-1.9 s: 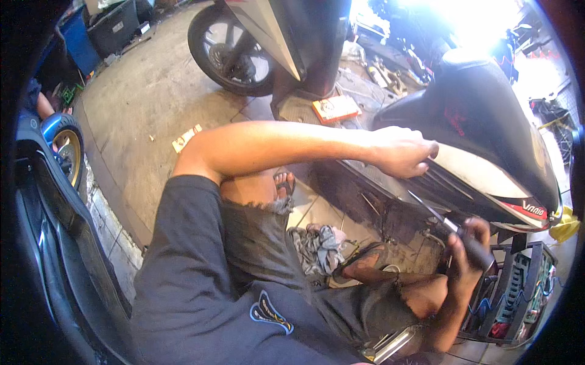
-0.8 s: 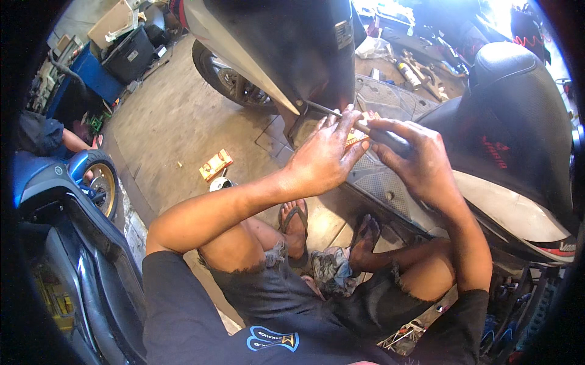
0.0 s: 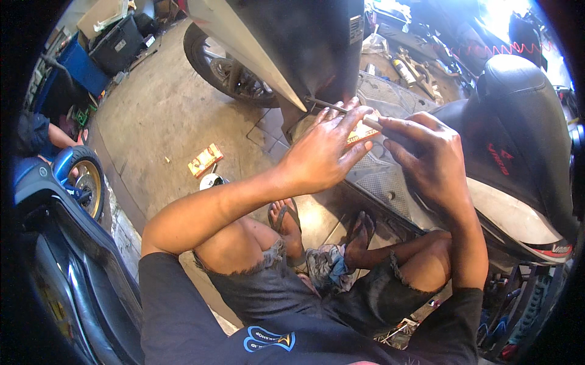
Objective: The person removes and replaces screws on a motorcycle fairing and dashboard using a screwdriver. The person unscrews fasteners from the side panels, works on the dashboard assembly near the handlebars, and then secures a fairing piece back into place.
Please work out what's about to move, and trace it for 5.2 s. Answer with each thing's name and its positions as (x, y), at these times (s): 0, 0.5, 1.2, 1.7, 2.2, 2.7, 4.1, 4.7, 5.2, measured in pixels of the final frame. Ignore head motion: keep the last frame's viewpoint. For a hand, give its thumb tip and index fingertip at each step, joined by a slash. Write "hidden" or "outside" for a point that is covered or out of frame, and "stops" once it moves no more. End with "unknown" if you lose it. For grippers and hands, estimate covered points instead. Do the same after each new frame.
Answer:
black-handled screwdriver: (377, 123) (385, 99) (375, 104) (376, 100) (363, 96) (373, 108) (380, 119) (390, 121) (379, 125)
left hand: (367, 144)/(362, 107) (363, 130)/(351, 89) (356, 124)/(354, 98) (252, 75)/(252, 70) (249, 71)/(276, 71) (245, 66)/(272, 67) (224, 83)/(250, 56) (227, 78)/(250, 55) (228, 68)/(252, 50)
right hand: (393, 142)/(387, 120) (412, 89)/(402, 85) (410, 127)/(380, 96) (387, 102)/(384, 97) (407, 114)/(371, 91) (382, 117)/(372, 105) (389, 127)/(378, 111) (407, 134)/(379, 108) (381, 125)/(374, 124)

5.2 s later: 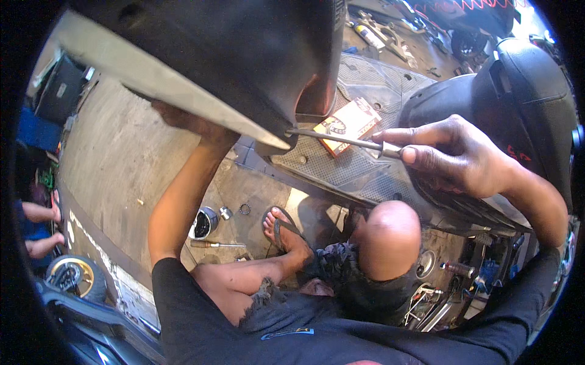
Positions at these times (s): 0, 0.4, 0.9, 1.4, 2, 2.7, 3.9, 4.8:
black-handled screwdriver: (395, 151) (394, 159) (403, 144) (398, 143) (409, 151) (402, 147) stops
left hand: (163, 104)/(190, 62) (171, 111)/(201, 65) (173, 106)/(205, 66) (205, 136)/(200, 129) (345, 144)/(344, 141) (382, 150)/(372, 130) (339, 142)/(331, 126) (324, 134)/(316, 121)
right hand: (403, 159)/(384, 145) (405, 172)/(380, 144) (424, 161)/(381, 136) (433, 140)/(405, 114) (412, 164)/(435, 117) (424, 168)/(443, 131) (430, 184)/(446, 173) (429, 179)/(454, 159)

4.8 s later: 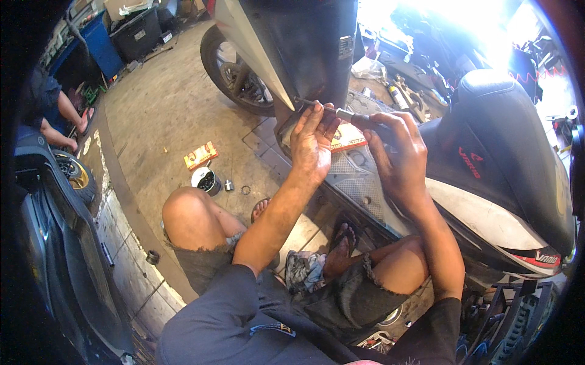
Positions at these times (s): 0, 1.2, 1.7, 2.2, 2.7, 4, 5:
black-handled screwdriver: (356, 120) (358, 118) (359, 115) (358, 116) (358, 120) (368, 114) (333, 27)
left hand: (317, 108)/(317, 104) (324, 108)/(323, 109) (324, 107)/(323, 104) (321, 104)/(321, 101) (318, 104)/(322, 99) (315, 78)/(316, 74) (282, 16)/(296, 15)
right hand: (370, 136)/(381, 116) (367, 137)/(380, 111) (372, 130)/(392, 100) (370, 133)/(386, 106) (376, 138)/(384, 109) (373, 130)/(383, 109) (343, 32)/(357, 19)

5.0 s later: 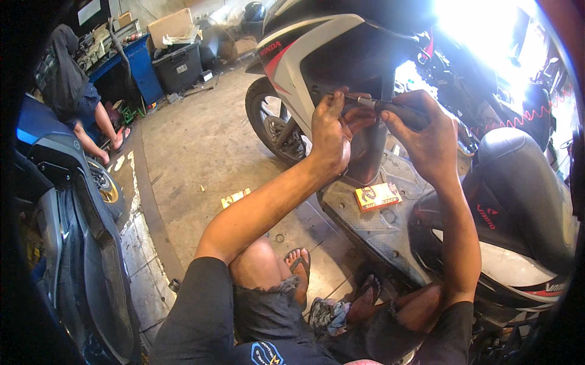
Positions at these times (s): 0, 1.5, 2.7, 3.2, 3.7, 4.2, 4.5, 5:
black-handled screwdriver: (380, 107) (365, 87) (371, 92) (373, 94) (372, 96) (373, 98) (374, 97) (378, 99)
left hand: (337, 90)/(348, 89) (344, 87)/(358, 83) (343, 87)/(356, 84) (341, 88)/(354, 85) stops
right hand: (390, 115)/(401, 103) (378, 88)/(376, 70) (391, 100)/(399, 75) (391, 105)/(399, 77) (391, 108)/(397, 77) (389, 110)/(401, 76) (389, 93)/(401, 86) (394, 116)/(400, 91)

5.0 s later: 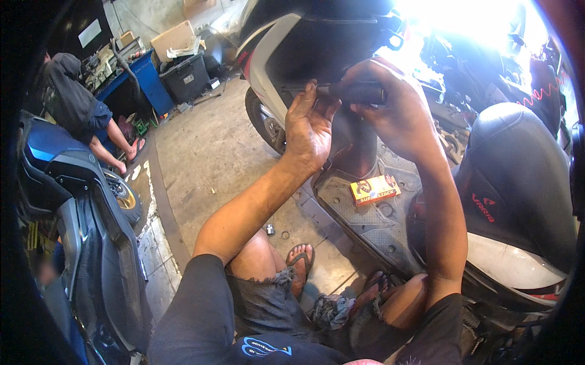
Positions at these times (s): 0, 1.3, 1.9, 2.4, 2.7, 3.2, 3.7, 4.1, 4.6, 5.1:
black-handled screwdriver: (336, 90) (324, 96) (327, 92) (354, 16) (349, 21) (335, 13) (332, 9) outside outside outside
left hand: (307, 87)/(314, 83) (297, 91)/(309, 86) (297, 90)/(309, 84) (241, 55)/(247, 51) outside outside outside outside outside outside
right hand: (350, 106)/(353, 79) (338, 95)/(340, 81) (343, 92)/(354, 77) (371, 21)/(385, 16) (367, 23)/(380, 18) (354, 14)/(370, 13) (350, 8)/(363, 8) outside outside outside

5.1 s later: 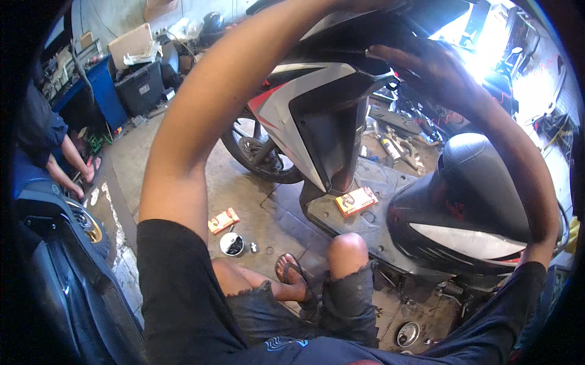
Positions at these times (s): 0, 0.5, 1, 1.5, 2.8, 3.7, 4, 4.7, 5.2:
black-handled screwdriver: (380, 55) (381, 55) (382, 67) (383, 58) (387, 53) (383, 60) (394, 55) (396, 62) (391, 61)
left hand: outside outside outside/(403, 4) outside/(396, 1) outside outside outside outside (369, 3)/outside
right hand: (408, 64)/(379, 49) (395, 53)/(398, 48) (397, 71)/(404, 56) (405, 57)/(411, 43) (407, 65)/(412, 48) (404, 61)/(410, 44) (410, 63)/(431, 43) (404, 56)/(438, 39) (397, 62)/(439, 48)

